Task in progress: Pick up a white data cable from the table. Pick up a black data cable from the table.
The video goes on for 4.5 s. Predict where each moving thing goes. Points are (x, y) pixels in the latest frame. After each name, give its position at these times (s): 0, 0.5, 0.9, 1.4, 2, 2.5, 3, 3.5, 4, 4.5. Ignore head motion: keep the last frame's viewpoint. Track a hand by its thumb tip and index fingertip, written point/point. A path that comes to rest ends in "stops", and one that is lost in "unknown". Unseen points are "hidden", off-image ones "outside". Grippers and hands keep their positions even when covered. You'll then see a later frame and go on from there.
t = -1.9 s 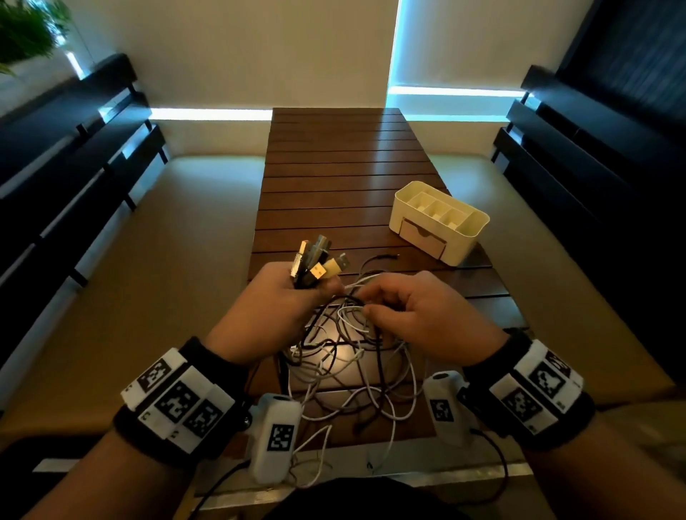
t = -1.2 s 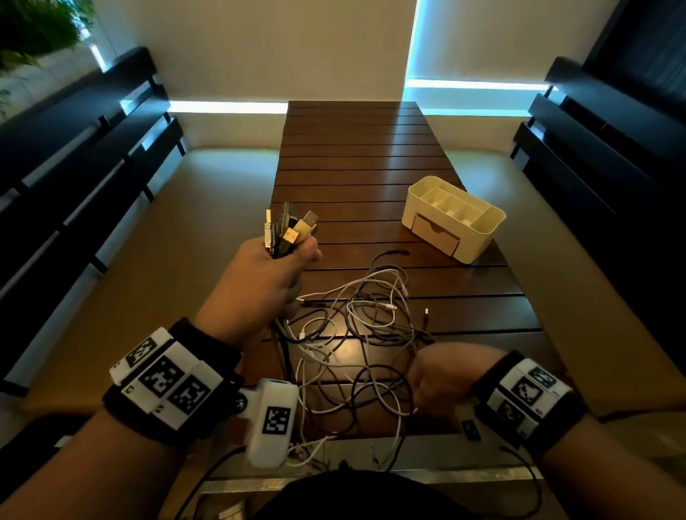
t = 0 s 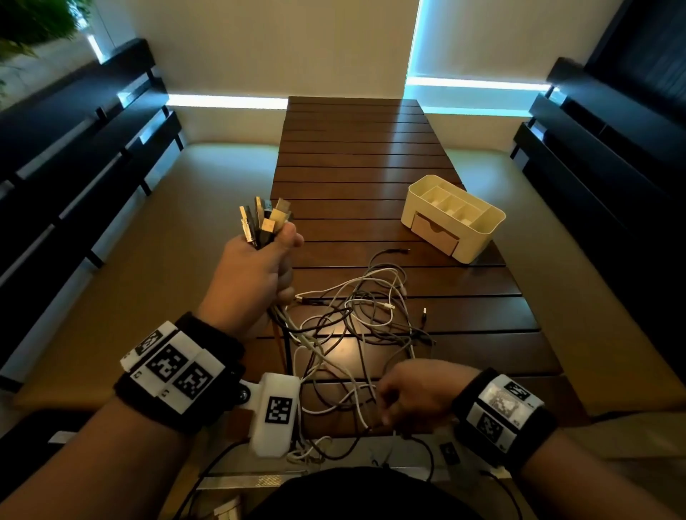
bundle of USB cables: (264, 229) (287, 233) (275, 223) (271, 211) (280, 251) (288, 266) (265, 271) (262, 257) (256, 250) (254, 250)
left hand: (290, 224)/(301, 242) (309, 231)/(320, 249) (301, 217)/(316, 236) (295, 194)/(316, 218) (304, 245)/(313, 263) (308, 266)/(315, 286) (289, 272)/(298, 290) (285, 254)/(295, 274) (279, 249)/(289, 267) (277, 248)/(288, 269)
right hand: (383, 419)/(380, 419) (364, 348)/(359, 304) (335, 398)/(329, 413) (307, 384)/(301, 296) (350, 391)/(345, 375) (385, 356)/(371, 323) (382, 340)/(381, 339) (373, 326)/(375, 313) (372, 392)/(377, 382) (364, 365)/(376, 372)

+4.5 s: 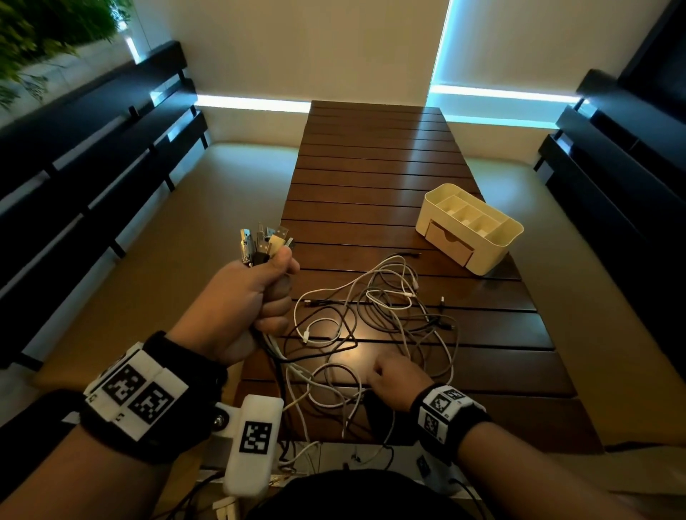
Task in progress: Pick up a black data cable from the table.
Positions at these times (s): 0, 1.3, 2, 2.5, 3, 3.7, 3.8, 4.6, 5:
bundle of USB cables: (264, 249) (243, 235) (255, 231) (243, 228) (243, 227) (227, 230) (221, 230) (237, 224) (240, 229)
left hand: (286, 248)/(295, 269) (264, 231)/(277, 252) (277, 230)/(290, 250) (263, 227)/(275, 247) (262, 225)/(275, 244) (249, 227)/(260, 247) (243, 226)/(255, 245) (258, 219)/(270, 238) (263, 224)/(275, 246)
right hand: (368, 371)/(379, 379) (422, 297)/(422, 303) (352, 375)/(348, 360) (365, 359)/(372, 360) (371, 310)/(367, 320) (490, 227)/(471, 237) (495, 236)/(478, 245) (411, 300)/(405, 305) (389, 392)/(387, 387)

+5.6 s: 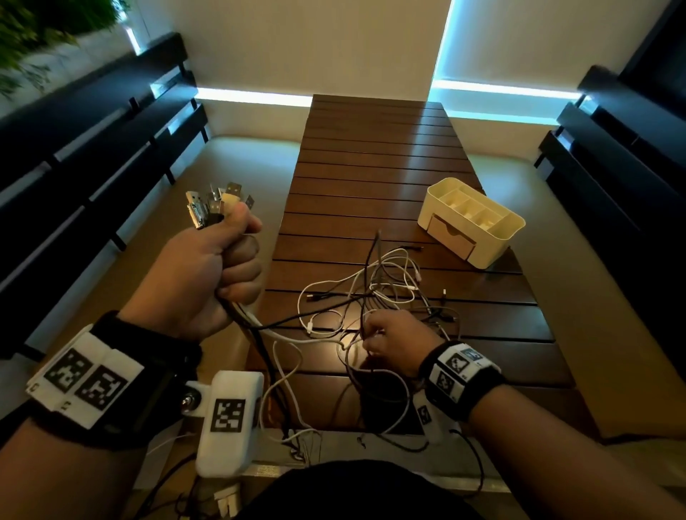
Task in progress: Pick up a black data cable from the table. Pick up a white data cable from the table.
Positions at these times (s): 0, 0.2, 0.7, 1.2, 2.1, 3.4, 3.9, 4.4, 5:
bundle of USB cables: (218, 210) (216, 205) (167, 195) (199, 208) (248, 196) (286, 252) (313, 274) (381, 287) (363, 256)
left hand: (241, 203)/(257, 227) (240, 199)/(255, 224) (199, 189)/(210, 208) (224, 207)/(234, 224) (276, 197)/(266, 212) (231, 113)/(241, 141) (243, 153)/(233, 173) (433, 285)/(410, 236) (385, 238)/(383, 231)
right hand: (364, 342)/(362, 338) (358, 303)/(360, 301) (436, 256)/(427, 250) (440, 258)/(432, 261) (404, 296)/(397, 289) (365, 363)/(370, 370) (448, 339)/(449, 352) (404, 311)/(404, 305) (418, 315)/(424, 306)

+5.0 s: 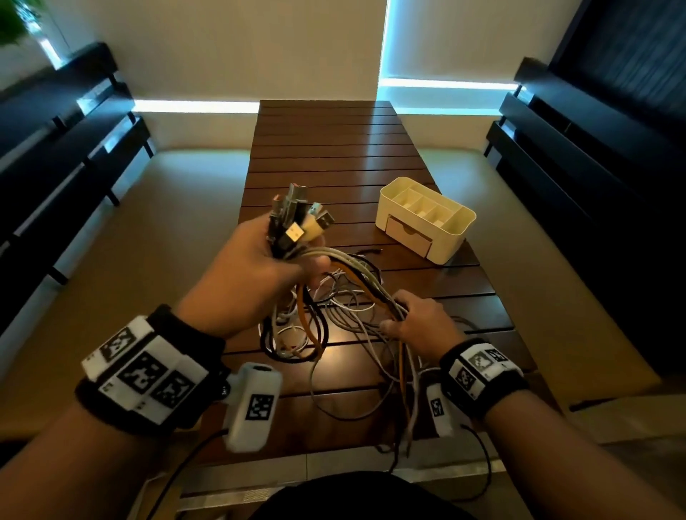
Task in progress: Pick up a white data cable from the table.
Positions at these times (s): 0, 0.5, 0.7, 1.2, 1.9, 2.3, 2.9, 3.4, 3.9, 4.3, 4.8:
bundle of USB cables: (311, 273) (263, 260) (265, 264) (281, 276) (250, 278) (246, 279) (276, 290) (280, 308) (301, 335) (292, 350) (275, 300)
left hand: (324, 258)/(322, 251) (238, 193)/(237, 192) (254, 204)/(244, 200) (286, 215)/(276, 218) (231, 211)/(236, 211) (226, 209)/(229, 206) (273, 232)/(272, 236) (270, 298)/(269, 301) (294, 331)/(294, 329) (272, 296)/(275, 306) (302, 307)/(292, 318)
right hand: (378, 324)/(383, 314) (401, 343)/(432, 349) (410, 349)/(426, 351) (345, 323)/(337, 321) (379, 342)/(378, 349) (403, 350)/(412, 356) (325, 318)/(317, 216) (319, 364)/(325, 381) (339, 399)/(349, 414) (351, 386)/(359, 407) (361, 400)/(356, 327)

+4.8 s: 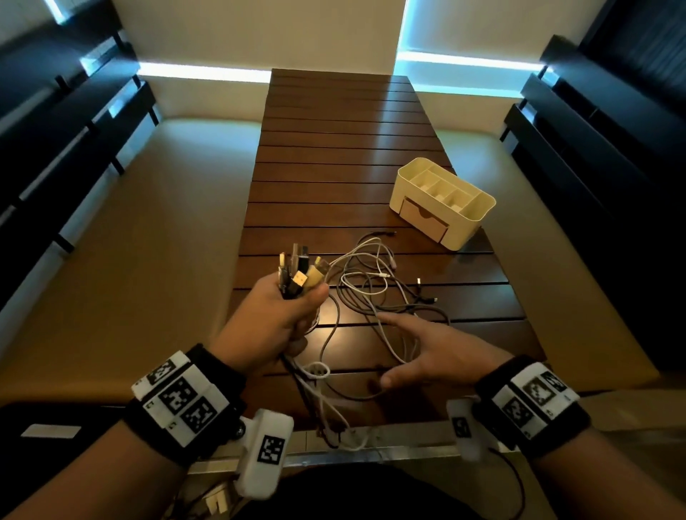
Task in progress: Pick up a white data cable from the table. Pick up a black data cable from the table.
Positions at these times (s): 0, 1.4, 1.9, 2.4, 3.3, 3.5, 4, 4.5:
bundle of USB cables: (299, 279) (246, 257) (264, 254) (267, 252) (306, 253) (315, 251) (323, 254) (324, 262)
black data cable: (325, 354) (325, 354) (332, 307) (376, 300) (341, 179) (334, 166) hidden hidden
left hand: (327, 287)/(315, 297) (271, 246)/(273, 282) (288, 246)/(280, 282) (292, 245)/(286, 276) (325, 246)/(333, 269) (333, 243)/(349, 271) (350, 263)/(360, 267) (356, 277)/(356, 284)
right hand: (380, 382)/(374, 310) (372, 314)/(381, 311) (344, 307)/(352, 307) (397, 317)/(403, 313) (337, 262)/(333, 260) (341, 263)/(341, 258) (348, 271)/(332, 266) (333, 252)/(310, 235)

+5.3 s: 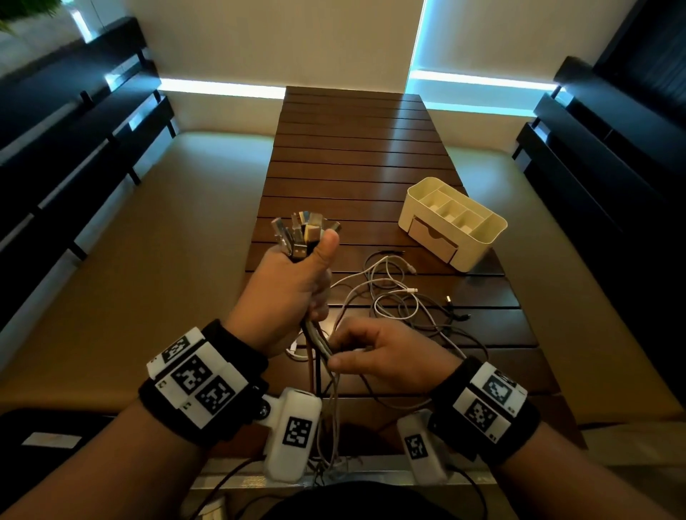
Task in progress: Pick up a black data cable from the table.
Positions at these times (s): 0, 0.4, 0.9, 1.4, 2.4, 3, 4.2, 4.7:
bundle of USB cables: (303, 239) (292, 239) (325, 282) (355, 286) (277, 252) (343, 275) (302, 242) (341, 257)
black data cable: (348, 359) (349, 333) (381, 293) (382, 295) (356, 276) (364, 308) (363, 266) (366, 258)
left hand: (336, 233)/(322, 260) (324, 232)/(310, 264) (354, 305)/(342, 316) (379, 300)/(381, 301) (305, 264)/(304, 277) (363, 289)/(354, 300) (325, 263)/(331, 273) (361, 270)/(367, 265)
right hand: (326, 363)/(324, 351) (366, 338)/(366, 339) (398, 306)/(401, 313) (374, 300)/(373, 309) (404, 283)/(401, 294) (365, 277)/(363, 278) (384, 292)/(382, 307) (373, 244)/(369, 260)

